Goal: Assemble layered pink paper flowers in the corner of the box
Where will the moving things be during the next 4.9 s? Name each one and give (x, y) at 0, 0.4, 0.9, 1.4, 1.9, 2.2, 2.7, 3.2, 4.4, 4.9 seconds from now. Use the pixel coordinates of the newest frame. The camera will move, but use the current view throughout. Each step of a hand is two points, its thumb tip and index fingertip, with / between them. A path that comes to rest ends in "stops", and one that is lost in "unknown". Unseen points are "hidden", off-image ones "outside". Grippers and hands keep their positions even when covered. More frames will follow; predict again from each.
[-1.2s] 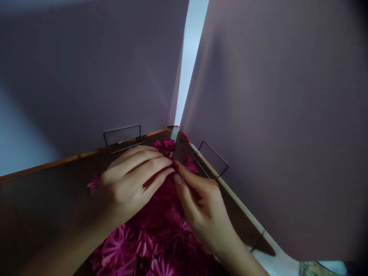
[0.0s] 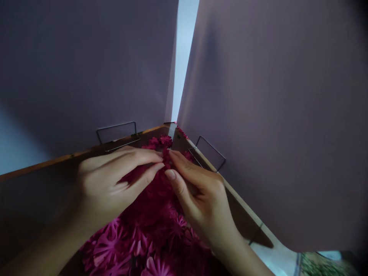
pink paper flower: (165, 160) (164, 162) (164, 162) (164, 165) (163, 165) (163, 165) (162, 168) (163, 174) (165, 173) (166, 172)
left hand: (157, 163)/(164, 161) (157, 163)/(164, 162) (155, 166)/(162, 164) (153, 168)/(162, 168) (153, 168)/(161, 167) (153, 169)/(160, 169) (155, 168)/(159, 173) (155, 170)/(159, 174) (156, 170)/(162, 175) (160, 166)/(167, 167)
right hand: (169, 177)/(164, 152) (168, 178)/(162, 155) (166, 179)/(161, 156) (167, 181)/(156, 160) (168, 181)/(155, 161) (167, 182)/(154, 162) (165, 181)/(149, 171) (167, 176)/(159, 171) (169, 176)/(169, 172) (171, 172)/(169, 168)

